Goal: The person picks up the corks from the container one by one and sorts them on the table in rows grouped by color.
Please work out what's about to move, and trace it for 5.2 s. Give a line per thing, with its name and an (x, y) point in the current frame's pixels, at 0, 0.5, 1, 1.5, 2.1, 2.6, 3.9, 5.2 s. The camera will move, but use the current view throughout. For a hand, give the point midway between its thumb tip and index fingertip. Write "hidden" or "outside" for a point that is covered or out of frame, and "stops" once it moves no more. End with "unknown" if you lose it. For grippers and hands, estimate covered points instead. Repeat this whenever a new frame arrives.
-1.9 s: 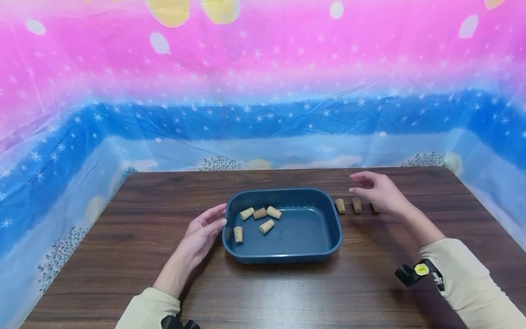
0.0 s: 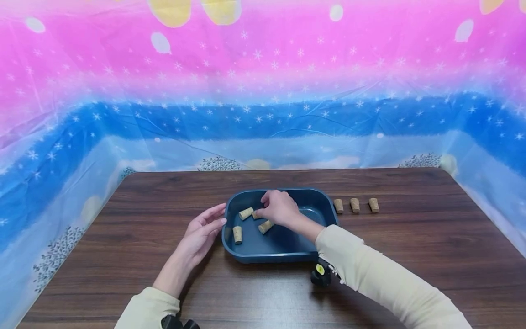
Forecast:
dark brown cork: (256, 215) (254, 217) (252, 217) (255, 216) (258, 211) (259, 206) (288, 188) (340, 186)
right hand: (254, 206) (253, 214) (248, 219) (248, 214) (250, 209) (254, 204) (281, 186) (331, 184)

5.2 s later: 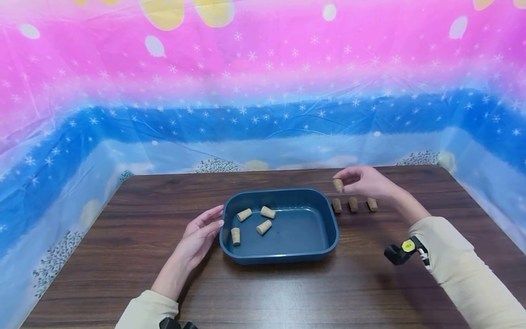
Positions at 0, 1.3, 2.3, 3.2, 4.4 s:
dark brown cork: (338, 186) (385, 199) (389, 203) (389, 203) hidden
right hand: (329, 184) (373, 195) (375, 199) (375, 197) (315, 180)

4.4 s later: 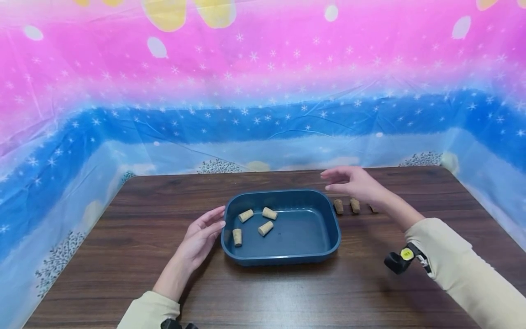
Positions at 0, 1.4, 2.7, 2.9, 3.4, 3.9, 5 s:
light tan cork: (270, 214) (269, 215) (274, 215) (274, 211) (280, 198) (290, 191) (323, 204)
right hand: (316, 181) (265, 212) (266, 212) (266, 208) (272, 197) (281, 190) (314, 200)

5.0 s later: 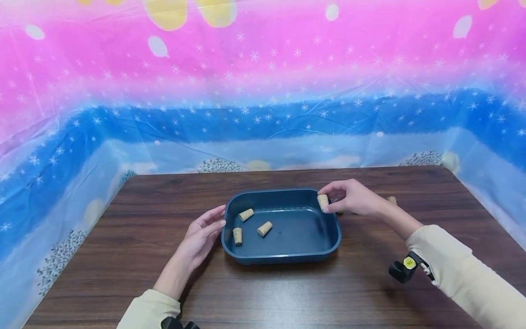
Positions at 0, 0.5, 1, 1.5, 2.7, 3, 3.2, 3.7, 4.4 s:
light tan cork: (324, 203) (338, 205) (345, 219) (346, 227) stops
right hand: (314, 200) (328, 203) (334, 216) (335, 224) (335, 225) (336, 224) (339, 220) (341, 205) (311, 208)

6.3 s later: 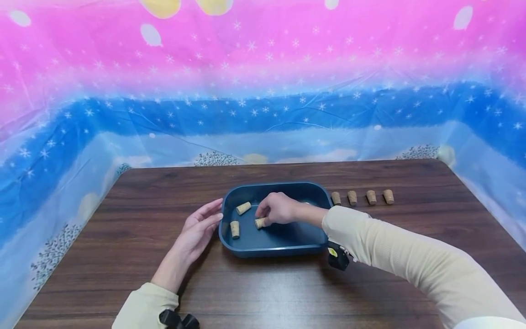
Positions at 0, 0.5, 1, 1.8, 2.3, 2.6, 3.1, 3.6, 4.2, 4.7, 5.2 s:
light tan cork: (261, 223) (264, 221) (266, 224) (270, 207) (281, 192) (291, 187) (307, 187) (328, 190) (345, 198) (355, 210) (359, 220)
right hand: (256, 218) (256, 217) (259, 222) (263, 206) (274, 193) (282, 189) (299, 189) (318, 190) (334, 199) (344, 208) (347, 218)

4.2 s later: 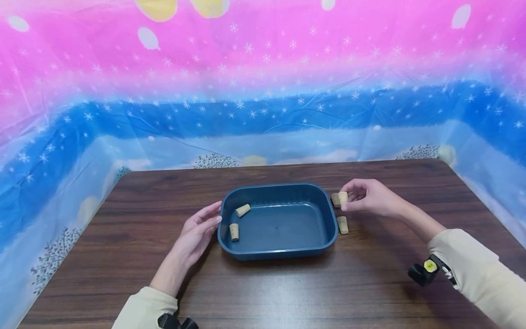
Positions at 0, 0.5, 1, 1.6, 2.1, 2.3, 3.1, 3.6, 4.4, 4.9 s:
light tan cork: (344, 199) (355, 211) (359, 221) stops
right hand: (333, 200) (344, 209) (347, 219) (346, 220) (346, 220) (346, 220) (344, 196) (316, 201) (262, 213) (238, 222)

